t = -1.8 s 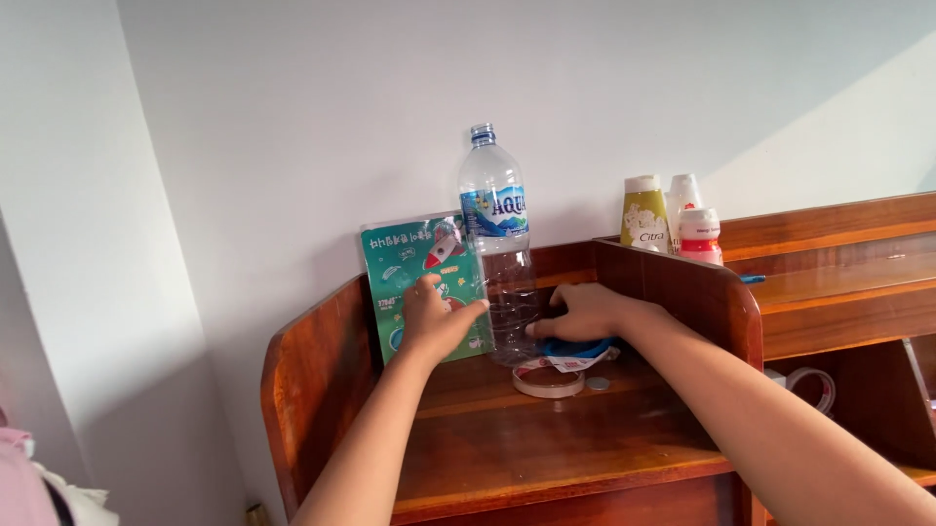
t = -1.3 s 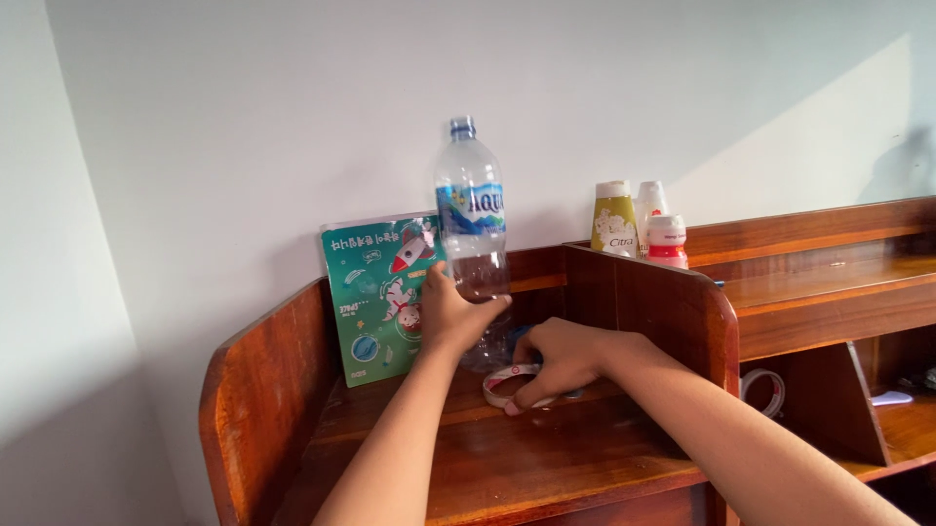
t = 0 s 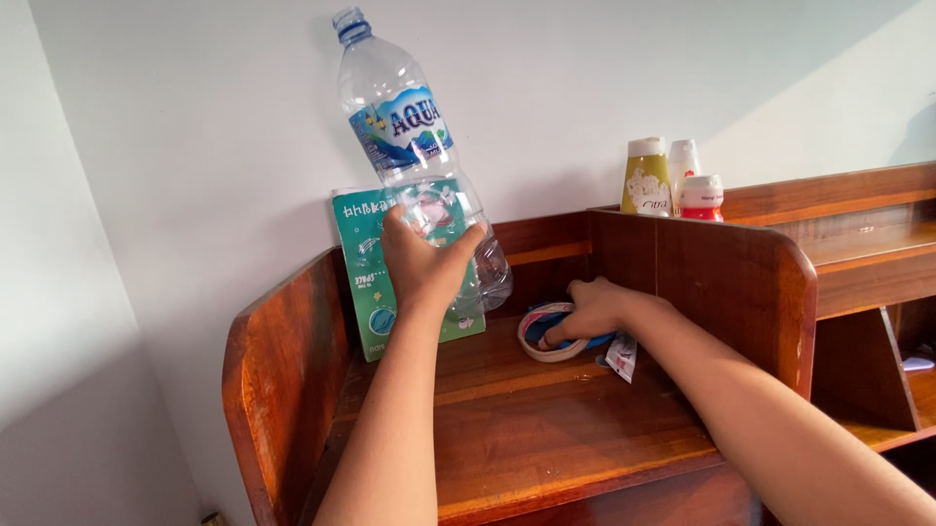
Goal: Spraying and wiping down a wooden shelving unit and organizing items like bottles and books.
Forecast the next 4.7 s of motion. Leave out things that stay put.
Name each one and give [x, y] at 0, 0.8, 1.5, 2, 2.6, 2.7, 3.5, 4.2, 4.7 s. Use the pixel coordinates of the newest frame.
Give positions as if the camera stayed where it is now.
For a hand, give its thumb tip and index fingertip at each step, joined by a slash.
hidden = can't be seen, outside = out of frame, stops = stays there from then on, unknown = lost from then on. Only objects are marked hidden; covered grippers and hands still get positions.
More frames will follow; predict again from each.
clear Aqua water bottle: [418, 168] [351, 161] [423, 142] [592, 135] outside outside outside outside outside
roll of tape: [551, 332] [592, 272] [600, 319] [849, 260] outside outside outside outside outside
blue pouch with loop handle: [582, 330] [622, 305] [623, 367] [791, 346] outside outside outside outside outside
left hand: [479, 227]/[403, 205] [462, 196]/[380, 199] [494, 214]/[404, 178] [669, 152]/[534, 79] outside outside outside outside outside
right hand: [546, 347]/[581, 308] [600, 281]/[613, 277] [607, 351]/[617, 341] [724, 313]/[718, 284] outside outside outside outside outside

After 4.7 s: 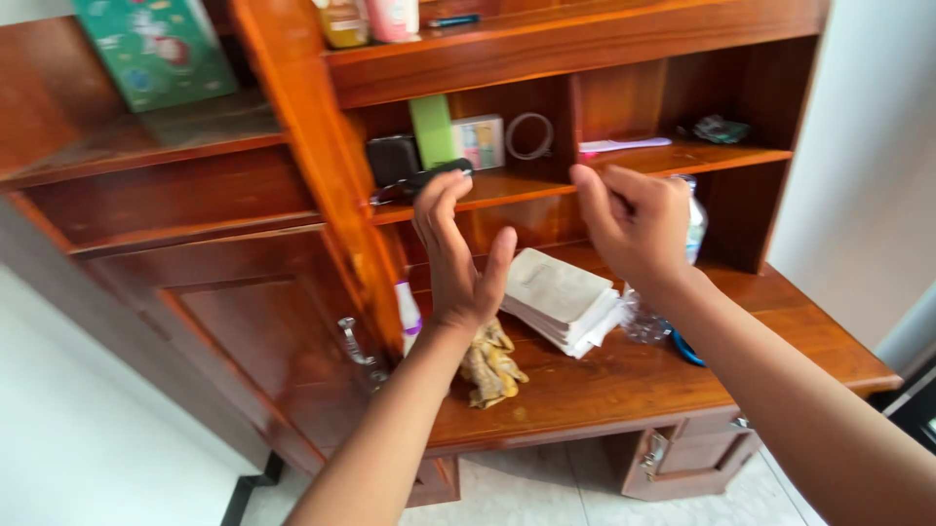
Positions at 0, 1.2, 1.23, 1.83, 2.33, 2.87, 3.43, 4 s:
green cartoon book: [154, 41] [195, 58] [197, 60] outside outside [541, 159] [544, 283] [527, 306]
yellow-brown cloth: [491, 362] [491, 362] [491, 362] [491, 362] [491, 362] [491, 362] [491, 362] [465, 351]
left hand: [512, 232]/[463, 181] [179, 65]/[133, 50] [175, 62]/[131, 49] outside outside [440, 121]/[450, 125] [490, 255]/[476, 250] [412, 304]/[361, 276]
right hand: [580, 176]/[616, 215] [199, 25]/outside [195, 23]/outside outside unknown

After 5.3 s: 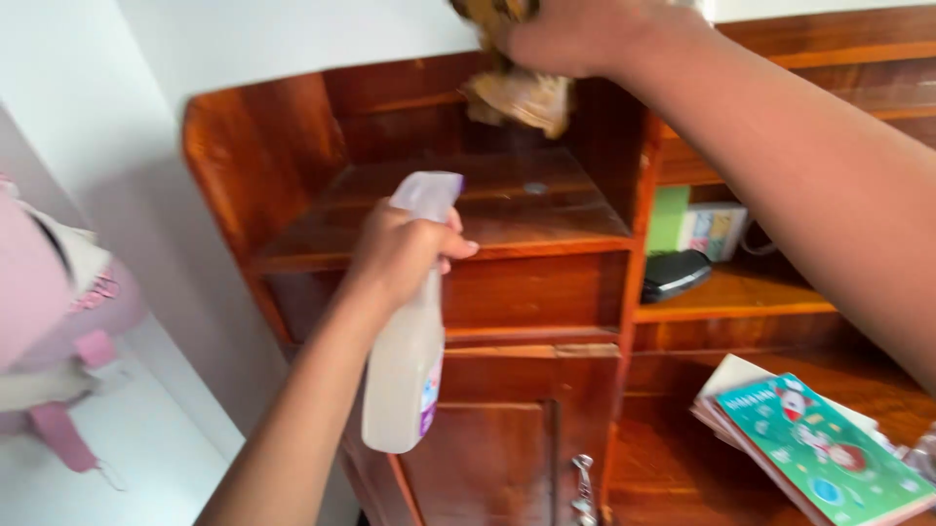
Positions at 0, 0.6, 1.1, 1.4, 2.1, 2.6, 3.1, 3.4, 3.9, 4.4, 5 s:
spray bottle with purple nozzle: [409, 321] [365, 335] [308, 320] [321, 318] [313, 311] [288, 304] [278, 309] [266, 296] [252, 273] stops
yellow-brown cloth: [515, 73] [539, 142] [538, 90] [537, 67] [529, 61] [500, 96] [533, 188] [509, 189] [498, 188] [402, 212] [414, 187]
left hand: [462, 234]/[451, 233] [436, 185]/[435, 233] [344, 182]/[340, 252] [367, 163]/[371, 230] [290, 156]/[315, 227] [270, 159]/[298, 237] [287, 163]/[309, 241] [267, 150]/[293, 222] [274, 139]/[285, 215] stops
right hand: [507, 39]/[530, 26] [554, 108]/[556, 74] [566, 73]/[572, 40] [576, 54]/[585, 14] [562, 45]/outside [509, 103]/[532, 37] [542, 198]/[548, 184] [519, 171]/[514, 163] [496, 187]/[489, 173] [409, 216]/[378, 205] [420, 189]/[398, 173]

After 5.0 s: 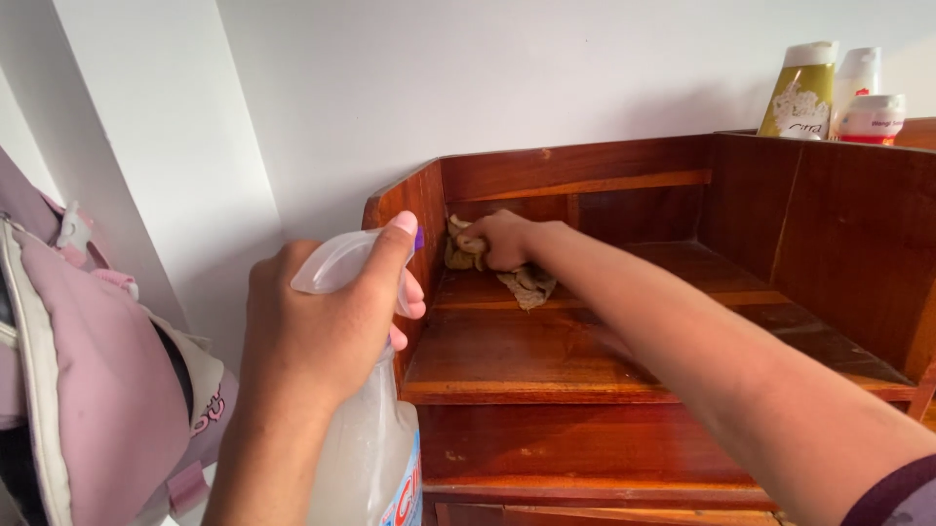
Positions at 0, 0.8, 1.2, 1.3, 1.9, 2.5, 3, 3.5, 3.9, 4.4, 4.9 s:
spray bottle with purple nozzle: [369, 416] [354, 472] [371, 516] [374, 507] outside [384, 465] [381, 454] [389, 474] [381, 470] [332, 493] [313, 456]
yellow-brown cloth: [490, 257] [519, 331] [472, 311] [479, 366] [634, 292] [576, 289] [669, 239] [643, 252] [695, 295] [472, 279] [642, 248]
left hand: [414, 213]/[410, 307] [400, 217]/[402, 306] [414, 237]/[416, 335] [416, 230]/[420, 330] [437, 224]/[452, 313] [441, 230]/[442, 316] [427, 236]/[433, 323] [438, 250]/[437, 344] [427, 253]/[430, 348] [378, 234]/[394, 342] [335, 163]/[383, 302]
right hand: [493, 258]/[465, 239] [509, 288]/[467, 260] [462, 331]/[454, 293] [459, 361]/[442, 329] [659, 297]/[625, 265] [591, 326]/[607, 293] [656, 263]/[687, 210] [666, 278]/[637, 242] [793, 348]/[686, 263] [493, 318]/[456, 266] [666, 280]/[635, 228]

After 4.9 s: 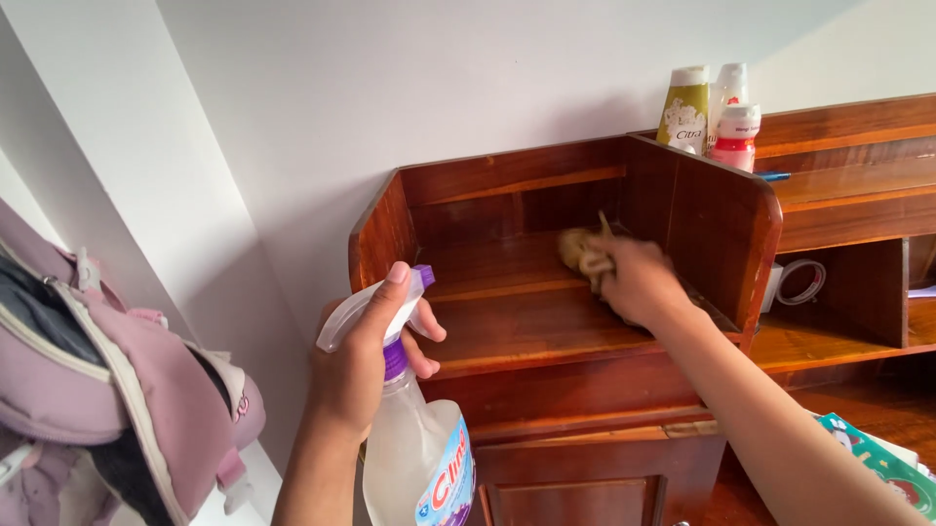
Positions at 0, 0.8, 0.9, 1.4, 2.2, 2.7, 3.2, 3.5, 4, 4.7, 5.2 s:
spray bottle with purple nozzle: [409, 424] [429, 352] [449, 348] [440, 375] [419, 503] outside [464, 451] [533, 290] [495, 215] [495, 243] [462, 255]
yellow-brown cloth: [588, 253] [518, 243] [503, 247] [454, 247] [480, 298] [514, 374] [618, 268] [620, 153] [616, 26] [602, 55] [578, 108]
left hand: [396, 266]/[427, 335] [402, 221]/[443, 274] [417, 210]/[456, 264] [403, 249]/[441, 297] [393, 340]/[432, 386] [405, 375]/[442, 393] [447, 262]/[474, 298] [555, 108]/[552, 143] [506, 83]/[505, 122] [550, 137]/[544, 159] [476, 156]/[475, 175]
right hand: [605, 276]/[582, 237] [532, 262]/[512, 227] [517, 259]/[490, 226] [460, 250]/[449, 243] [501, 291]/[451, 287] [542, 349]/[471, 337] [647, 274]/[626, 246] [645, 155]/[635, 119] [652, 17]/outside [639, 55]/[624, 19] [596, 110]/[577, 88]

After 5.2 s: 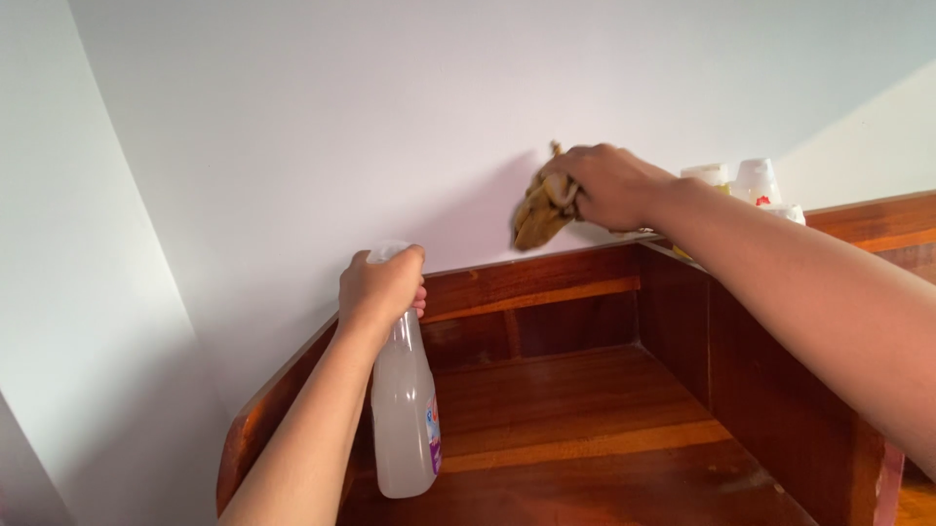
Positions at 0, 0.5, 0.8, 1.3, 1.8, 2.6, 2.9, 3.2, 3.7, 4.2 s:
spray bottle with purple nozzle: [404, 380] [392, 382] [383, 390] [382, 383] [380, 384] [391, 375] [353, 330] [332, 349] [343, 377] [357, 385]
yellow-brown cloth: [548, 205] [485, 269] [434, 291] [525, 254] [442, 267] [536, 261] [448, 332] [396, 304] [425, 372] [596, 349]
left hand: [423, 256]/[424, 279] [388, 262]/[389, 283] [377, 268]/[378, 293] [374, 266]/[365, 284] [372, 263]/[380, 291] [373, 238]/[380, 265] [344, 175]/[348, 203] [335, 195]/[339, 222] [352, 232]/[358, 257] [345, 230]/[350, 262]
right hand: [568, 207]/[546, 184] [488, 284]/[476, 248] [449, 306]/[429, 283] [529, 263]/[540, 235] [386, 305]/[372, 281] [537, 292]/[540, 273] [388, 367]/[375, 316] [366, 371]/[362, 327] [427, 404]/[422, 385] [615, 374]/[614, 359]

